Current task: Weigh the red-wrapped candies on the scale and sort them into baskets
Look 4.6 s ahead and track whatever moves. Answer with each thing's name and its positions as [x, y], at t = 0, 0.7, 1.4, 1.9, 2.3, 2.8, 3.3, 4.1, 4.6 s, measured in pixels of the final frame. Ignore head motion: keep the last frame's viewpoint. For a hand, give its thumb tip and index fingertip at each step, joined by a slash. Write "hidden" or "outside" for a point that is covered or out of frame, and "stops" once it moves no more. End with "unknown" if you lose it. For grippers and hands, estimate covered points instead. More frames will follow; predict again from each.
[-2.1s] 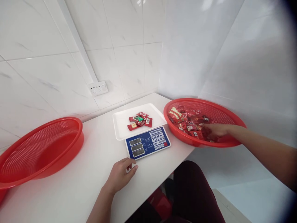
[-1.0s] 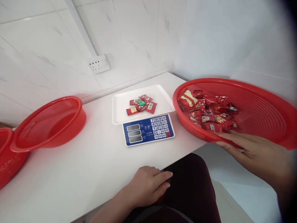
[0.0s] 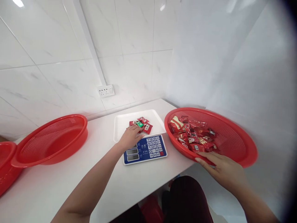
red plastic basket: [52, 141] [51, 141] [75, 144] stops
small bunch of red candies: [132, 130] [132, 130] [132, 130] [132, 128] [126, 124] [108, 135] [79, 154] stops
bunch of red and green candies: [141, 123] [141, 123] [141, 123] [141, 123] [141, 123] [141, 123] [142, 123] [113, 118] hidden
left hand: [143, 134]/[144, 131] [89, 133]/[82, 130] [131, 133]/[132, 127] [136, 128]/[135, 123] [129, 124]/[127, 122] [107, 124]/[104, 119] [150, 127]/[144, 120] [115, 119]/[114, 117] [123, 123]/[121, 119]

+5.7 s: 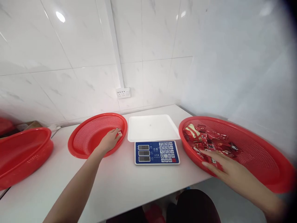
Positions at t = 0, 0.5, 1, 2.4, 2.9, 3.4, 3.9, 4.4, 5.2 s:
red candy with white label: [119, 134] hidden hidden [118, 142] stops
red and white candies: hidden hidden hidden hidden [195, 118] [142, 130] [145, 129] stops
red candy with gold print: hidden hidden hidden hidden [198, 131] [156, 140] [158, 129] [157, 121] [158, 128]
left hand: [120, 133]/[121, 129] [118, 145]/[119, 139] [128, 140]/[127, 135] [146, 148]/[148, 141] [149, 146]/[151, 138] [142, 128]/[143, 127] [143, 133]/[140, 125] [143, 132]/[143, 125] [144, 131]/[143, 126]
right hand: [202, 161]/[198, 151] [145, 145]/[140, 136] [191, 137]/[193, 125] [215, 145]/[217, 144] [192, 122]/[194, 120] [149, 137]/[149, 134] [156, 128]/[153, 123] [155, 121]/[154, 119] unknown

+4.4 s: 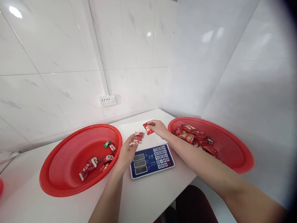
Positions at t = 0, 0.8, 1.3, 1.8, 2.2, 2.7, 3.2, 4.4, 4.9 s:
red candy with gold print: [149, 128] [153, 135] stops
handful of red candies: hidden hidden [205, 138] [158, 140] [149, 135] [141, 141] [141, 138] [149, 134] [149, 134]
left hand: [138, 142]/[136, 134] [139, 140]/[137, 135] [144, 142]/[141, 138] [151, 145]/[149, 140] [134, 139]/[132, 137] [138, 143]/[136, 137] [136, 143]/[134, 136] [127, 140]/[125, 133] [131, 142]/[130, 137]

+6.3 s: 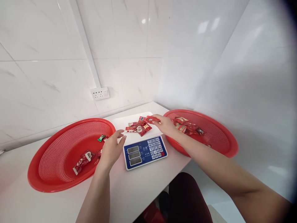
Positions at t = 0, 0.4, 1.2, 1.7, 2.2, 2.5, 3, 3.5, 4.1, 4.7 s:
red candy with gold print: [146, 128] [146, 128] [146, 128] [146, 128] [146, 128] [146, 126] [167, 114] hidden hidden hidden
orange-red candy packet: [151, 120] [134, 125] stops
small red candy: hidden hidden hidden hidden hidden hidden hidden hidden [185, 123] [142, 118]
left hand: [125, 136]/[125, 131] [124, 136]/[123, 131] [124, 137]/[124, 133] [124, 140]/[123, 136] [122, 139]/[121, 137] [122, 139]/[122, 136] [125, 138]/[124, 136] [127, 138]/[125, 136] [127, 138]/[126, 135] [124, 138]/[123, 134]
right hand: [154, 121]/[149, 118] [138, 132]/[134, 127] [184, 148]/[181, 143] [184, 147]/[181, 143] [149, 130]/[148, 126] [145, 128]/[144, 124] [171, 119]/[168, 114] [200, 146]/[203, 143] [186, 127]/[182, 125] [142, 119]/[141, 115]

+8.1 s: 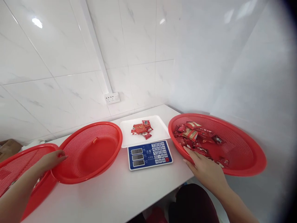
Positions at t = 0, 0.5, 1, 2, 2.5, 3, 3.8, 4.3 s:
red and white candies: [134, 131] [134, 131] [135, 131] [137, 132] [127, 126] hidden hidden hidden
handful of red candies: [147, 129] [147, 129] [147, 129] [147, 129] [147, 129] [147, 129] [147, 134] [135, 132]
orange-red candy packet: [140, 128] [140, 128] [141, 128] [103, 150] [103, 150] [103, 150] [103, 150] hidden

